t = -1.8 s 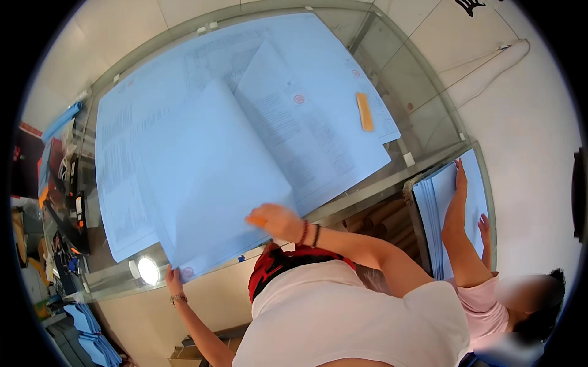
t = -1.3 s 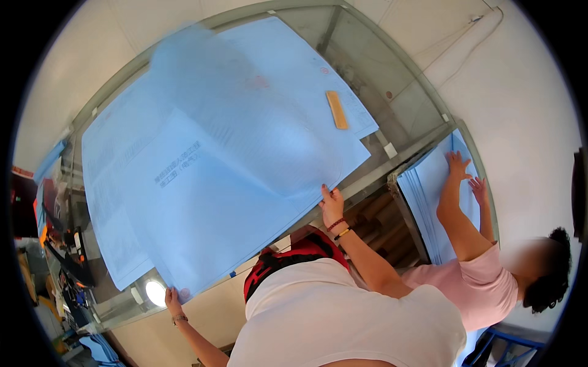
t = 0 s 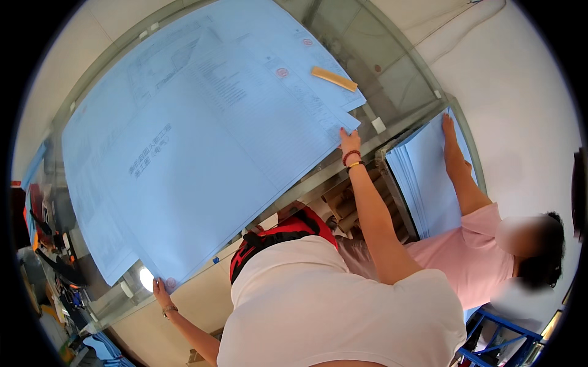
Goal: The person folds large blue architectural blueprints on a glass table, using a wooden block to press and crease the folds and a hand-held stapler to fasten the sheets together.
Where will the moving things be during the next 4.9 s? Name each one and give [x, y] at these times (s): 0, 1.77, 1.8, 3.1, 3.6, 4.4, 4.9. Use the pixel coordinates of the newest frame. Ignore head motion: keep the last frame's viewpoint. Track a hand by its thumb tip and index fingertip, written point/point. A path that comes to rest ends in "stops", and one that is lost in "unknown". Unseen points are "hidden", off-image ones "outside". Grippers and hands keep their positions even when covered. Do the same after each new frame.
blue blueprint set with title cover: [216, 147] [217, 136] [215, 137] [215, 133] [221, 135] [204, 137] [185, 154]
left hand: [159, 279]/[160, 277] [150, 254]/[146, 249] [149, 255]/[146, 250] [152, 259]/[140, 255] [150, 251]/[150, 249] [154, 247]/[148, 242] [165, 236]/[160, 231]
right hand: [341, 128]/[344, 130] [359, 123]/[358, 117] [357, 122]/[356, 117] [327, 97]/[326, 91] [355, 105]/[352, 110] [314, 123]/[316, 117] [231, 227]/[213, 216]

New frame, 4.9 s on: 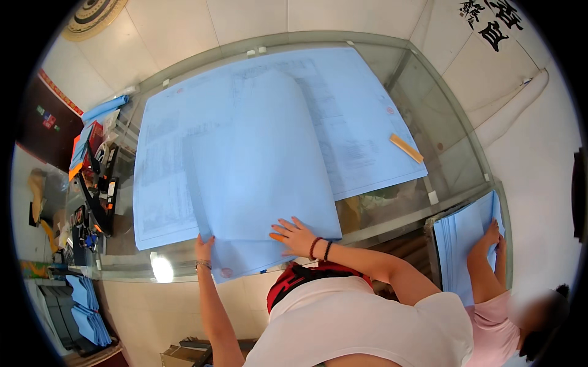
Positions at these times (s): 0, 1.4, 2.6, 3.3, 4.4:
blue blueprint set with title cover: [262, 174] [264, 168] [261, 179] [259, 178] [279, 165]
right hand: [284, 249]/[271, 234] [320, 208]/[322, 201] [323, 207]/[326, 200] [326, 207]/[328, 200] [334, 202]/[335, 195]

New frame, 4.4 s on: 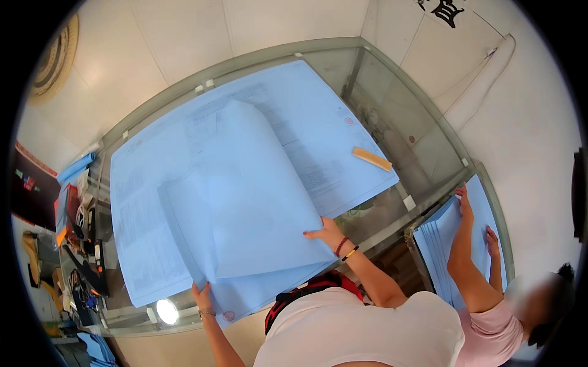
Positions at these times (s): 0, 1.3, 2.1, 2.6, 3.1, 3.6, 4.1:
blue blueprint set with title cover: [246, 206] [381, 138] [422, 149] [419, 148] [397, 146] [396, 138] [396, 138]
large blue floor-plan blueprint stack: [308, 138] [308, 138] [275, 157] [259, 143] [269, 150] [251, 171] [254, 182]
blue blueprint sheets with text columns: [147, 211] [147, 211] [147, 211] [147, 211] [147, 211] [147, 211] [167, 219]
left hand: [208, 283]/[201, 275] [303, 159]/[295, 153] [296, 226]/[307, 206] [248, 198]/[244, 199] [281, 229]/[279, 226] [285, 253]/[285, 238] [219, 289]/[207, 276]
right hand: [307, 234]/[307, 225] [417, 178]/[416, 175] [464, 167]/[465, 167] [460, 174]/[460, 173] [437, 172]/[438, 171] [404, 166]/[400, 163] [401, 195]/[397, 192]

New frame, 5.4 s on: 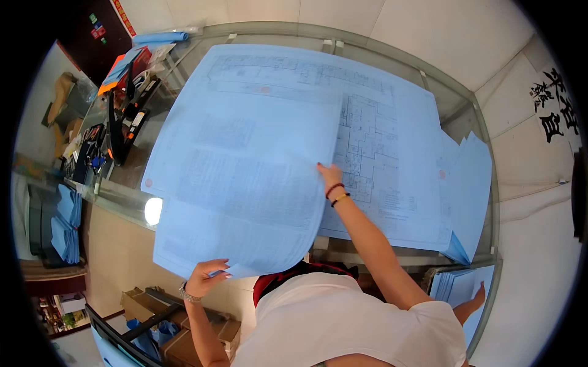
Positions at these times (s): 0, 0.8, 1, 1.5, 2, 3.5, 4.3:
blue blueprint set with title cover: [470, 188] [470, 188] [476, 199] [470, 194] [486, 194] [273, 160] [272, 156]
blue blueprint sheets with text columns: [248, 179] [314, 154] [318, 156] [322, 157] [311, 156] [376, 159] [376, 159]
left hand: [226, 274]/[227, 270] [172, 212]/[174, 204] [176, 205]/[176, 195] [174, 216]/[173, 209] [179, 211]/[174, 208] [213, 198]/[213, 199] [208, 201]/[208, 198]
right hand: [317, 163]/[318, 167] [418, 223]/[412, 220] [472, 238]/[478, 243] [470, 233]/[468, 237] [515, 211]/[521, 216] [333, 181]/[336, 179] [326, 191]/[347, 179]

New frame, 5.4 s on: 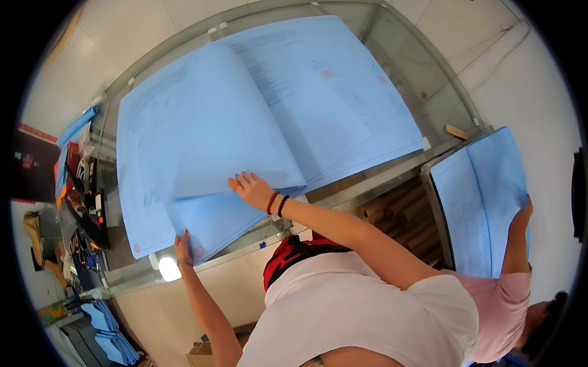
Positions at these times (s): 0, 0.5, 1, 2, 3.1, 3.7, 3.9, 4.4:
blue blueprint set with title cover: [230, 147] [264, 132] [269, 126] [255, 133] [235, 158] [213, 169] [210, 173] [225, 165]
left hand: [186, 231]/[184, 228] [183, 236]/[181, 234] [182, 235]/[179, 232] [175, 240]/[175, 235] [195, 266]/[194, 263] [193, 259]/[187, 257] [192, 259]/[186, 257] [186, 261]/[174, 256]
right hand: [241, 187]/[231, 177] [345, 143]/[346, 145] [345, 142]/[344, 151] [325, 173]/[308, 200] [375, 134]/[368, 136] [277, 193]/[260, 182] [276, 202]/[268, 179] [277, 179]/[284, 163]

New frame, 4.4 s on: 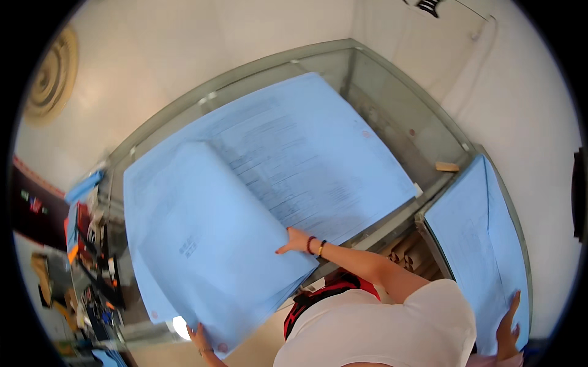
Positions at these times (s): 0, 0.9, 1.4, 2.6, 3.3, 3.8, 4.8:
blue blueprint set with title cover: [225, 243] [377, 147] [397, 128] [395, 120] stops
large blue floor-plan blueprint stack: [280, 179] [280, 179] [270, 167] [248, 174] [203, 170] [197, 141] [214, 139]
left hand: [199, 327]/[187, 322] [299, 245]/[281, 219] [293, 260]/[279, 229] unknown
right hand: [274, 253]/[279, 235] [411, 181]/[411, 178] [413, 161]/[415, 163] [353, 194]/[374, 179] [338, 182]/[339, 175] [310, 150]/[315, 146] [356, 134]/[367, 133]

